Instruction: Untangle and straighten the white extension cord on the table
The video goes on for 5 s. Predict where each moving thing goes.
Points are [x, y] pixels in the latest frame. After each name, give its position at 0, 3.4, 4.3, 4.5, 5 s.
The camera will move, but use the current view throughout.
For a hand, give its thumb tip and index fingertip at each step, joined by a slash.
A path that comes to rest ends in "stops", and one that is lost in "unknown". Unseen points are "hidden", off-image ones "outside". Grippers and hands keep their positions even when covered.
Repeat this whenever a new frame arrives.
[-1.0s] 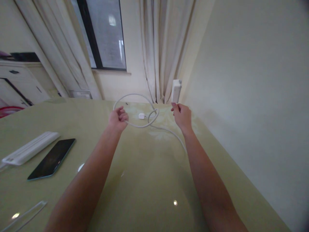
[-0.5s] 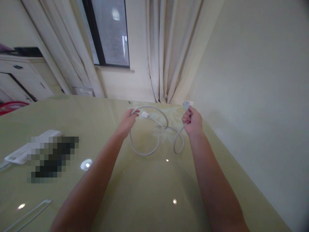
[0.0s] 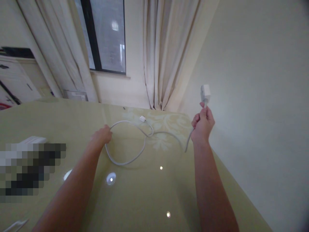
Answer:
white extension cord: [123, 164] [112, 167] [123, 169] [127, 166] [130, 166]
right hand: [203, 106]/[199, 105] [187, 106]/[184, 106] [189, 106]/[186, 105] [181, 110]/[177, 110] [164, 116]/[160, 118]

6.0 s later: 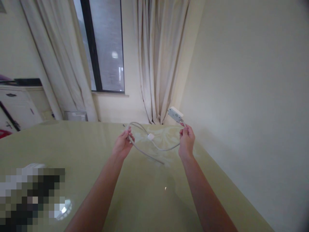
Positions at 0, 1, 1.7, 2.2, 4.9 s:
white extension cord: [144, 153] [140, 166] [138, 192] [142, 128] [161, 147]
left hand: [130, 131]/[132, 129] [125, 135]/[127, 134] [157, 146]/[157, 141] [128, 136]/[130, 145] [115, 144]/[117, 160]

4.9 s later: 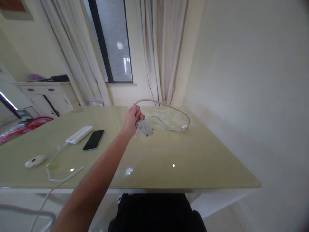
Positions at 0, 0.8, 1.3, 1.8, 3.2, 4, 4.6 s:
white extension cord: [162, 104] [160, 105] [150, 112] [158, 126] [166, 125] [161, 110] [179, 109]
left hand: [137, 101]/[138, 111] [137, 105]/[138, 114] [120, 107]/[122, 113] [125, 115]/[124, 121] [137, 117]/[138, 121] [160, 125]/[166, 116] [116, 102]/[116, 106]

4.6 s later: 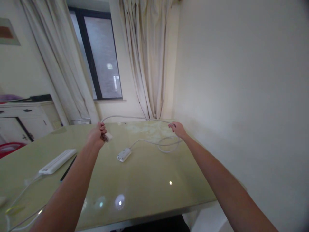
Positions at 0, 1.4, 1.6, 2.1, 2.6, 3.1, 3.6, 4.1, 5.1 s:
white extension cord: [167, 122] [162, 146] [163, 151] [157, 128] [152, 96] [158, 87] [138, 119] [143, 125] [135, 106]
left hand: [104, 120]/[105, 125] [143, 139]/[137, 148] [141, 132]/[137, 140] [114, 113]/[110, 122] [95, 108]/[101, 111] [133, 121]/[133, 125] [134, 128]/[137, 133] [119, 123]/[118, 131] [112, 121]/[112, 129]
right hand: [169, 124]/[170, 129] [158, 115]/[157, 117] [154, 116]/[155, 119] [156, 130]/[156, 133] [180, 104]/[182, 107] [171, 91]/[169, 94] [150, 121]/[149, 120] unknown

